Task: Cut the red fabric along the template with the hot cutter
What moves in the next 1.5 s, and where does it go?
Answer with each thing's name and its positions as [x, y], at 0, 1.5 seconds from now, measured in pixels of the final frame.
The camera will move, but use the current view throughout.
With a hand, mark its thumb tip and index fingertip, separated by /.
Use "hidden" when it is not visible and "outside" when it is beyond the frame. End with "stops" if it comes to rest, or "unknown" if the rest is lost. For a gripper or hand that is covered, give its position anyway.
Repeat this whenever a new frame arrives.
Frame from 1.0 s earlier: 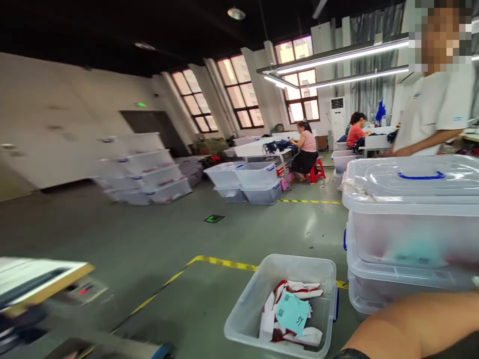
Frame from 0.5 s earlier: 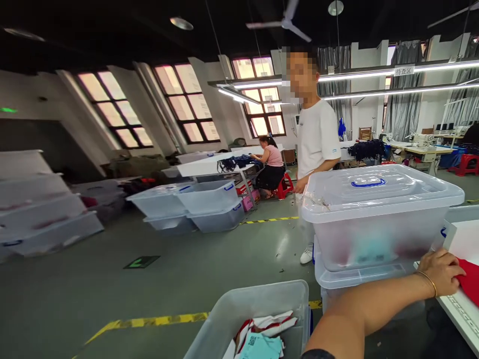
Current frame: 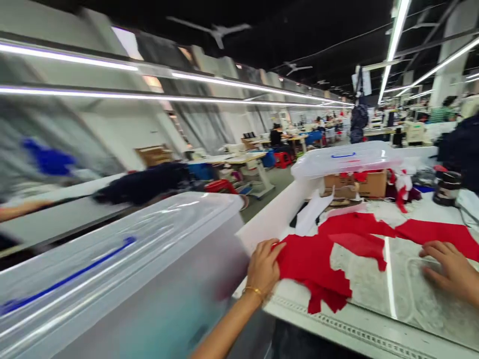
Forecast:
red fabric panel with curved edge: [438, 235] [434, 246]
left hand: [274, 259]/[291, 244] [387, 268]/[396, 278]

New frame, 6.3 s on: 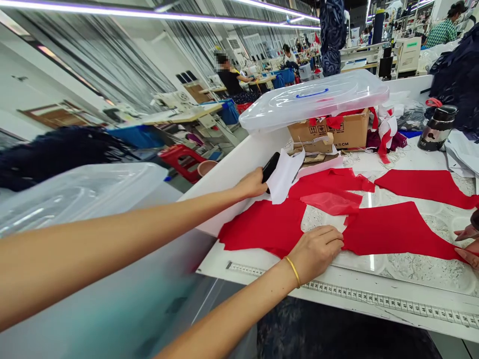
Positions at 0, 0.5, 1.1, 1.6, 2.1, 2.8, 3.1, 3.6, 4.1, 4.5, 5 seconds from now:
red fabric panel with curved edge: [389, 229] [390, 230] [388, 234] [386, 236] [384, 235] [399, 236] [397, 236] [395, 233] [383, 236] stops
sheer red mesh piece: [332, 202] [332, 202] [332, 202] [332, 202] [332, 202] [332, 202] [332, 202] [332, 202] [332, 202] [334, 201] [370, 213]
left hand: [342, 244]/[344, 248] [341, 253]/[349, 248] [313, 253]/[343, 252] [307, 255]/[343, 251] [320, 254]/[338, 252] [336, 247]/[338, 252] [334, 247]/[341, 246] [331, 250]/[338, 253] [325, 244]/[339, 244] [337, 219]/[337, 217] [328, 208]/[329, 218]

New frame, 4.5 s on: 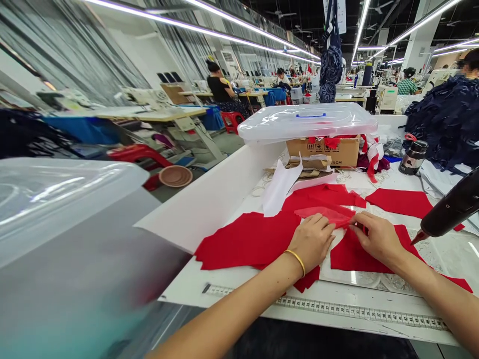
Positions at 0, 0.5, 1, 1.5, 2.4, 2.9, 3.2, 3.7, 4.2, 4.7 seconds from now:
sheer red mesh piece: [331, 214] [366, 226] [388, 245] [387, 247] [385, 245] [382, 245] [379, 241] [381, 236] [377, 240] [403, 239]
black hot cutter: [453, 206] [453, 206] [453, 206] [453, 206] [453, 206] [453, 206] [453, 206] [453, 206] [453, 206] [420, 189]
left hand: [333, 233]/[333, 231] [325, 221]/[325, 232] [347, 262]/[360, 266] [352, 242]/[363, 234] [386, 295]/[382, 255] [394, 298]/[391, 259] [395, 295]/[392, 258] [386, 298]/[387, 257] [388, 293]/[392, 256] [439, 332]/[440, 284]
right hand: [352, 225]/[350, 228] [407, 240]/[401, 244] [450, 270]/[439, 267] [450, 277]/[440, 272] [464, 273]/[451, 273] [456, 275]/[445, 268] [454, 262]/[446, 267] [444, 245]/[437, 249] outside/[463, 274] [418, 219]/[438, 184]

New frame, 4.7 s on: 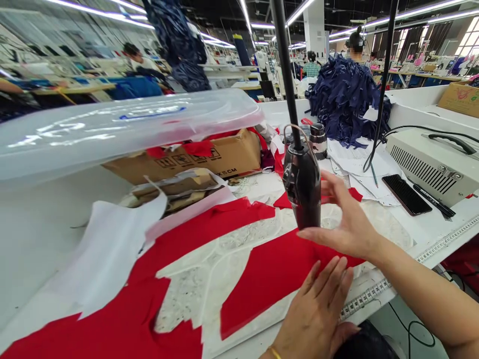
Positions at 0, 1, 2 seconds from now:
black hot cutter: [303, 184] [415, 194] [414, 198]
left hand: [356, 322]/[352, 269] [382, 317]/[375, 266] [390, 323]/[375, 266]
right hand: [299, 228]/[312, 176] [373, 206]/[384, 189] [374, 207]/[385, 198]

